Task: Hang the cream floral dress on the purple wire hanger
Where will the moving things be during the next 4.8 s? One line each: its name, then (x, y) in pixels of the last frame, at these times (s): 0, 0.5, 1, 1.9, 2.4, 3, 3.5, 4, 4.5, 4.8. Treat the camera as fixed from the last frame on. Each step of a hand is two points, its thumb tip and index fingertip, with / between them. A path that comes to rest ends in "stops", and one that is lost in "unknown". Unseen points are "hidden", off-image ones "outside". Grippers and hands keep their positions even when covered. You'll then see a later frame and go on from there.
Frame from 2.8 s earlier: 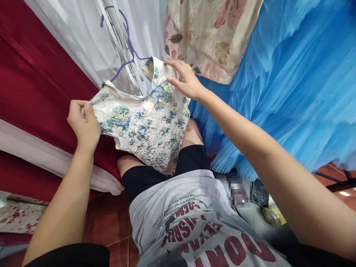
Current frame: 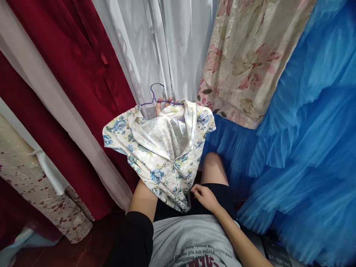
cream floral dress: (164, 156) (169, 164) (172, 159) (172, 156) (173, 155) (175, 161) (182, 149) (193, 167) (189, 193) (206, 169)
right hand: (193, 190)/(192, 193) (199, 182)/(198, 188) (182, 164)/(183, 170) (180, 175)/(184, 182) (171, 119)/(173, 128) (174, 133)/(178, 137) (187, 141)/(188, 146) (215, 151)/(213, 159) (188, 180)/(189, 180) (219, 137)/(222, 139)

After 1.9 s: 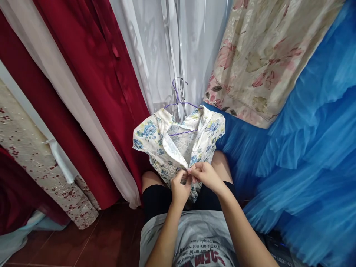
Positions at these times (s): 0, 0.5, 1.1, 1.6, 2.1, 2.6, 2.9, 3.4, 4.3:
cream floral dress: (179, 152) (180, 151) (184, 156) (188, 146) (199, 164) (196, 188) (213, 166) (190, 158) (190, 144)
purple wire hanger: (180, 111) (180, 111) (180, 111) (180, 111) (180, 111) (180, 111) (180, 111) (180, 111) (174, 101)
left hand: (191, 177)/(191, 180) (186, 183)/(188, 185) (169, 111)/(171, 113) (149, 141)/(152, 142) (180, 153)/(181, 154) (189, 160)/(192, 156) (198, 180)/(190, 184) (166, 155)/(162, 159) (153, 116)/(155, 116)
right hand: (187, 170)/(191, 177) (181, 114)/(183, 123) (183, 128)/(186, 133) (195, 138)/(196, 142) (222, 149)/(220, 157) (196, 176)/(196, 175) (228, 135)/(232, 137) (199, 116)/(199, 115) unknown

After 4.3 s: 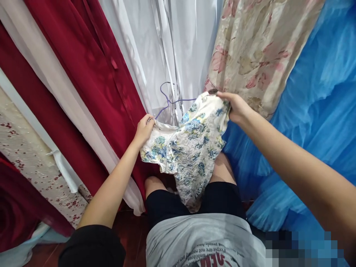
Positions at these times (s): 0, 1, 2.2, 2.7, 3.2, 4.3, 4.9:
cream floral dress: (190, 147) (183, 156) (187, 149) (187, 151) (188, 150) (189, 156) (187, 151)
purple wire hanger: (171, 108) (199, 113) (190, 116) stops
left hand: (153, 122)/(155, 122) (148, 131)/(159, 132) (193, 177)/(188, 171) (196, 178)/(195, 183) (197, 179)/(196, 183) (181, 126)/(185, 122) (139, 114)/(142, 116)

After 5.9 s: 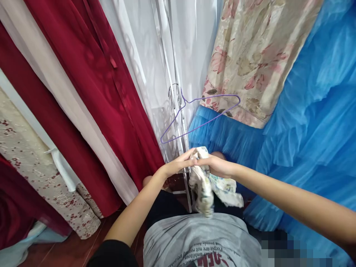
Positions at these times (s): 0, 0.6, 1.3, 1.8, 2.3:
cream floral dress: (207, 184) (210, 178) (190, 158) (189, 155) (183, 157)
left hand: (200, 163)/(206, 155) (194, 184)/(195, 164) (151, 150)/(151, 148) (153, 136)/(152, 138) (149, 127)/(151, 130)
right hand: (192, 163)/(189, 164) (200, 160)/(200, 163) (203, 127)/(201, 123) (205, 124)/(205, 115) (202, 131)/(205, 135)

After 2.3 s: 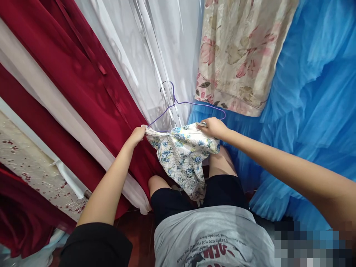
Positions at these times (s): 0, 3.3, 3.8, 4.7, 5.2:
cream floral dress: (182, 154) hidden (166, 155) (182, 151) (175, 151)
purple wire hanger: (178, 114) hidden hidden (160, 107) (160, 107)
right hand: (198, 127)/(203, 130) (197, 167)/(187, 161) (180, 159)/(183, 168) (190, 172)/(193, 183) (179, 135)/(184, 144)

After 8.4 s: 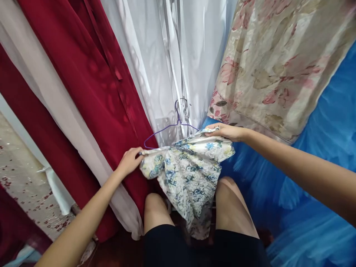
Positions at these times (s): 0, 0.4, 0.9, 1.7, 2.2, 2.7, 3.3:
cream floral dress: (190, 174) (191, 167) (190, 160) (192, 166) (157, 235) (190, 170) (190, 177)
purple wire hanger: (179, 133) (179, 133) (180, 128) (168, 124) (157, 179) (199, 125) (190, 137)
left hand: (144, 155)/(145, 156) (151, 138)/(151, 140) (144, 132)/(148, 131) (158, 130)/(156, 135) (186, 148)/(193, 153) (158, 163)/(174, 162) (192, 200)/(189, 186)
right hand: (206, 134)/(205, 136) (207, 133)/(204, 136) (205, 135)/(203, 136) (221, 117)/(218, 122) (197, 192)/(190, 163) (223, 147)/(225, 119) (209, 177)/(211, 184)

